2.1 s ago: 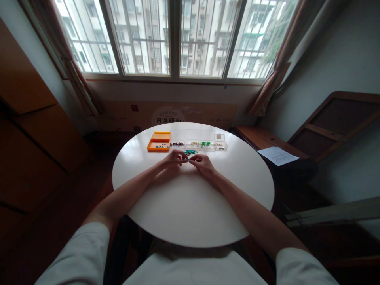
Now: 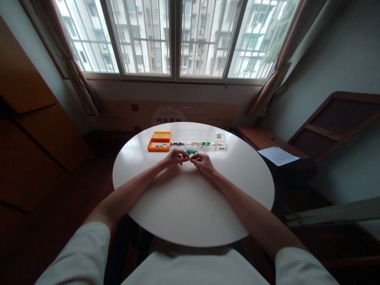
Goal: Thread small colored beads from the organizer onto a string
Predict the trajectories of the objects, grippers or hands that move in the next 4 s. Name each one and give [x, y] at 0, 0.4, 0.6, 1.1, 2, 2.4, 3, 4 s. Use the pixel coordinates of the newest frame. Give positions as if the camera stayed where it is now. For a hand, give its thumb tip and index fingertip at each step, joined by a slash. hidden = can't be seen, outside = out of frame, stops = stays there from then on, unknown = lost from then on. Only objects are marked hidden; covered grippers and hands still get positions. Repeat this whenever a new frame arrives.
small dark bead: [189, 158] [188, 157] [175, 144] [166, 141] hidden hidden hidden hidden
left hand: [190, 160]/[190, 159] [189, 158]/[188, 157] [176, 145]/[175, 144] [166, 141]/[165, 139] [180, 156]/[183, 152] [181, 157]/[184, 154] [178, 155]/[180, 153] [186, 154]/[186, 156]
right hand: [190, 160]/[191, 160] [190, 159]/[190, 160] [190, 159]/[190, 160] [192, 157]/[192, 157] [202, 158]/[201, 157] [202, 158]/[200, 158] [201, 158]/[200, 158] [194, 158]/[194, 159]

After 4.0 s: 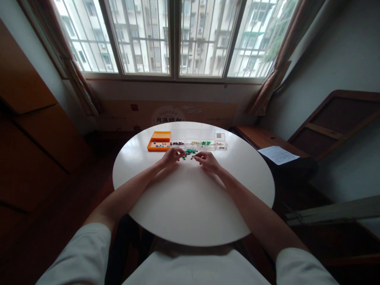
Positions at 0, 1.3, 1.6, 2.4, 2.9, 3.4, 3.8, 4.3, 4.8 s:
left hand: [186, 154]/[186, 155] [192, 161]/[192, 158] stops

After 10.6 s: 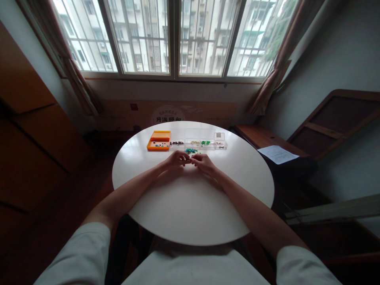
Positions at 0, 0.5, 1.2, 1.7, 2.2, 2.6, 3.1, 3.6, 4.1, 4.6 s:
small reddish-brown bead: [190, 161] [190, 161] [184, 153] [164, 144] hidden hidden hidden hidden hidden hidden
small bead: hidden hidden hidden hidden hidden hidden [179, 152] [179, 154] [184, 152] [189, 157]
left hand: [192, 163]/[190, 162] [193, 164]/[190, 163] [188, 155]/[184, 155] [165, 143]/[164, 143] [180, 153]/[181, 152] [186, 157]/[186, 149] [179, 153]/[180, 153] [178, 154]/[180, 155] [183, 153]/[185, 153] [189, 158]/[191, 160]

